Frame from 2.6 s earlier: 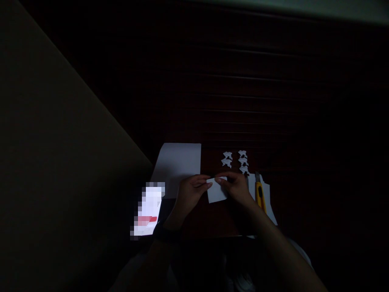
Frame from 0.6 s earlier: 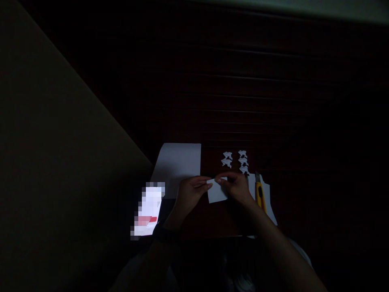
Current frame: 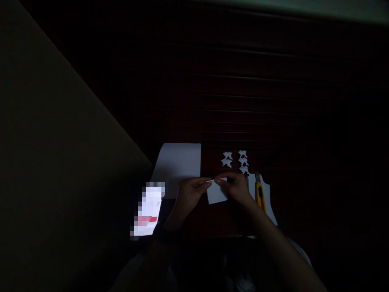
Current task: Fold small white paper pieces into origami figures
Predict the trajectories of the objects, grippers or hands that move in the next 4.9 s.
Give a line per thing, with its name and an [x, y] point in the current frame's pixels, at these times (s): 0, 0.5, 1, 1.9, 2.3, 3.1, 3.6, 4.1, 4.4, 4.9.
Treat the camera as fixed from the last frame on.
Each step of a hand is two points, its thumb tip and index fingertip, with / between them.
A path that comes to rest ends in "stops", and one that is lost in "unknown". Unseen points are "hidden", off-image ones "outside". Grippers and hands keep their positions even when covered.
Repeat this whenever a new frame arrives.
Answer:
small white folded paper: [216, 191] [216, 191] [217, 191] [213, 188] [213, 187] [218, 183] [217, 182] [214, 180] [214, 180] [213, 184]
left hand: [211, 183]/[212, 179] [209, 181]/[210, 179] [209, 181]/[210, 179] [205, 180]/[206, 177] [206, 179]/[207, 177] [211, 186]/[210, 185] [208, 182]/[208, 181] [203, 174]/[209, 176] [208, 179]/[207, 173] [207, 180]/[211, 173]
right hand: [218, 180]/[217, 179] [221, 178]/[220, 179] [221, 178]/[222, 180] [216, 185]/[214, 182] [215, 189]/[212, 181] [219, 187]/[217, 178] [217, 184]/[215, 177] [222, 184]/[214, 180] [223, 185]/[212, 182] [220, 176]/[218, 166]

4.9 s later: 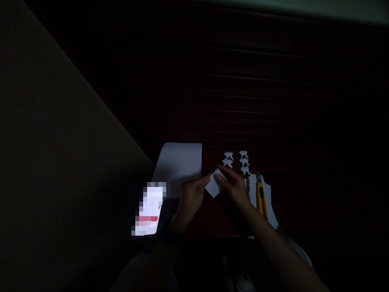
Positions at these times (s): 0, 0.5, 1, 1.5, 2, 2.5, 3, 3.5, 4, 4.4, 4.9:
small white folded paper: [215, 184] [215, 186] [216, 187] [217, 189] [214, 180] [213, 180] [209, 178] [209, 178] [210, 179] stops
left hand: [209, 180]/[212, 174] [210, 182]/[216, 175] [213, 183]/[217, 176] [213, 184]/[217, 177] [207, 180]/[207, 173] [204, 179]/[204, 172] [201, 177]/[200, 171] [202, 178]/[201, 172] stops
right hand: [221, 177]/[219, 167] [221, 176]/[219, 173] [221, 176]/[220, 173] [221, 176]/[220, 174] [215, 182]/[214, 176] [214, 183]/[213, 181] [211, 185]/[215, 187] [213, 183]/[217, 188] [216, 182]/[221, 185] [219, 179]/[223, 184] [223, 176]/[225, 182]

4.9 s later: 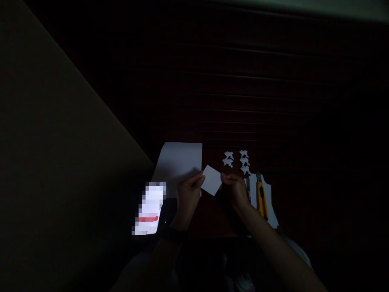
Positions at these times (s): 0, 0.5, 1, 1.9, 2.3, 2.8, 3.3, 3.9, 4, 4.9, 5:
small white folded paper: [211, 180] [212, 179] [211, 179] [209, 176] [208, 175] [212, 172] [210, 172] [212, 179] stops
left hand: [205, 178]/[203, 172] [205, 178]/[203, 172] [205, 177]/[203, 171] [200, 175]/[199, 170] [199, 174]/[197, 169] [211, 180]/[208, 172] [216, 187]/[212, 181] [216, 193]/[213, 180] stops
right hand: [223, 175]/[225, 181] [221, 176]/[224, 185] [221, 175]/[218, 187] [210, 184]/[210, 196] [208, 187]/[211, 196] [218, 179]/[221, 185] [218, 181]/[219, 185] [221, 192]/[221, 175] [221, 191]/[222, 175] [229, 183]/[230, 169] [223, 186]/[224, 171]

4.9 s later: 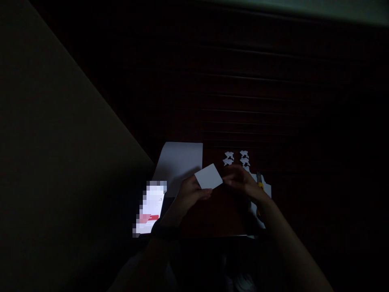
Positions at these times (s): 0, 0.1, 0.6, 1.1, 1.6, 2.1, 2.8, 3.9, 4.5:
small white folded paper: [209, 178] [211, 177] [212, 176] [217, 175] [218, 173] [210, 177] [217, 175] [215, 189] [215, 186]
left hand: [213, 190]/[209, 178] [214, 192]/[211, 179] [215, 188]/[208, 174] [213, 189]/[207, 177] [209, 181]/[209, 176] [207, 180]/[209, 180] [200, 171]/[203, 172] [207, 176]/[208, 175] [206, 174]/[211, 174]
right hand: [229, 183]/[230, 169] [223, 186]/[224, 171] [219, 184]/[221, 171] [224, 182]/[227, 168] [225, 180]/[229, 167] [230, 175]/[231, 166] [224, 178]/[223, 179] [220, 183]/[217, 176] [222, 181]/[221, 175]

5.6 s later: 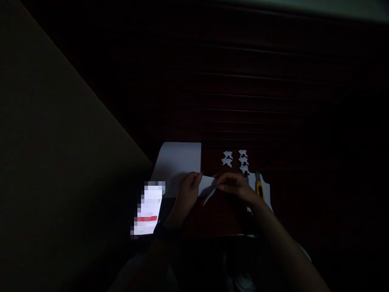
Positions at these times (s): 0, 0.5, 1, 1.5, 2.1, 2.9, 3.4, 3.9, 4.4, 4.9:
small white folded paper: [208, 187] [216, 187] [209, 178] [210, 178] [210, 178] [209, 172] [209, 172] [210, 172] [208, 176] [210, 178]
left hand: [204, 175]/[204, 182] [205, 173]/[203, 169] [205, 177]/[206, 176] [207, 178]/[208, 177] [206, 179]/[207, 177] [210, 180]/[210, 177] [212, 182]/[211, 177] [213, 181]/[212, 175] [212, 182]/[214, 179] [212, 183]/[213, 181]
right hand: [221, 188]/[218, 184] [217, 184]/[216, 180] [226, 182]/[217, 177] [218, 196]/[212, 190] [218, 205]/[211, 197] [216, 180]/[214, 182] [219, 175]/[220, 169] [219, 173]/[220, 174] [217, 176]/[216, 174] [218, 178]/[217, 174]

